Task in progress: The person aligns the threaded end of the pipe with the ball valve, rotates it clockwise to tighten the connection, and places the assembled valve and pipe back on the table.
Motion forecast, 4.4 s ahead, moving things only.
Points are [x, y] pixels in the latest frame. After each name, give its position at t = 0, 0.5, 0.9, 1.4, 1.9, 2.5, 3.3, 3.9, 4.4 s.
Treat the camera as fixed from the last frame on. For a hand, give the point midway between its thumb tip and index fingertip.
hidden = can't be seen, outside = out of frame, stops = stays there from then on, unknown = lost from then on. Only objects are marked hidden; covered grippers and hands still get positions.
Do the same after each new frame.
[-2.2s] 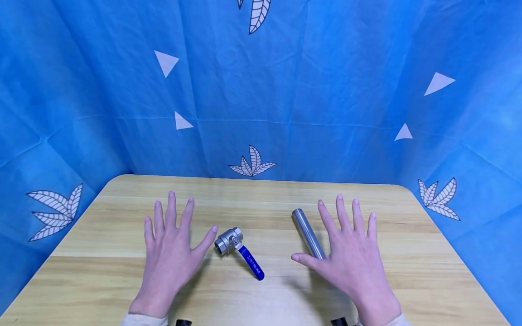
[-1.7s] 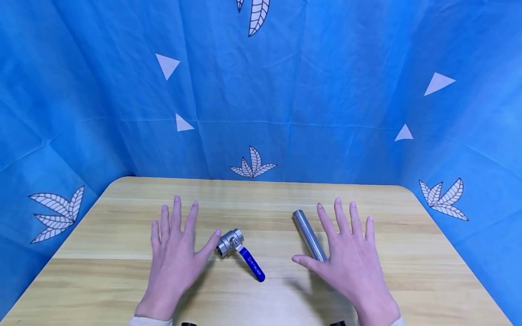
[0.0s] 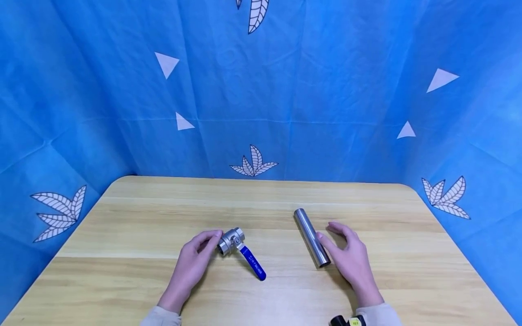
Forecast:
left hand: [217, 232] [221, 234] [222, 240] [226, 245] [227, 243] [226, 241] stops
right hand: [322, 227] [315, 238] [317, 249] [317, 248] [316, 248] [315, 248] [309, 256] [312, 252] [312, 252]

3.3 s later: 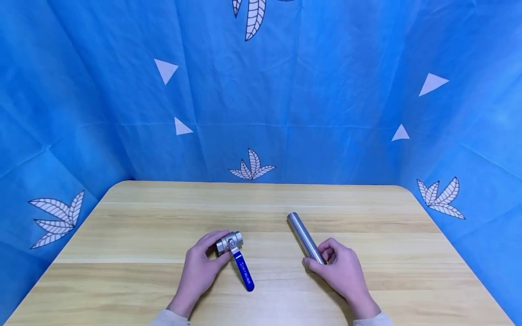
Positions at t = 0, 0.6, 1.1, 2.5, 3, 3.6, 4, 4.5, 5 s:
right hand: [308, 258] [310, 254] [310, 253] [312, 249] [312, 249] [314, 249] [316, 243] [318, 239] [315, 237]

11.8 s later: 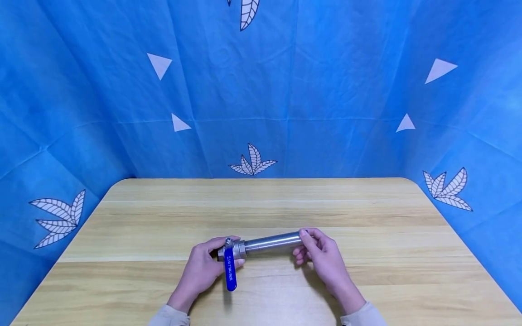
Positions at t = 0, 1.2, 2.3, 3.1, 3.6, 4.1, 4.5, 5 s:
right hand: [295, 235] [291, 234] [297, 238] [294, 232] [293, 238] [296, 250] [296, 251] [295, 246]

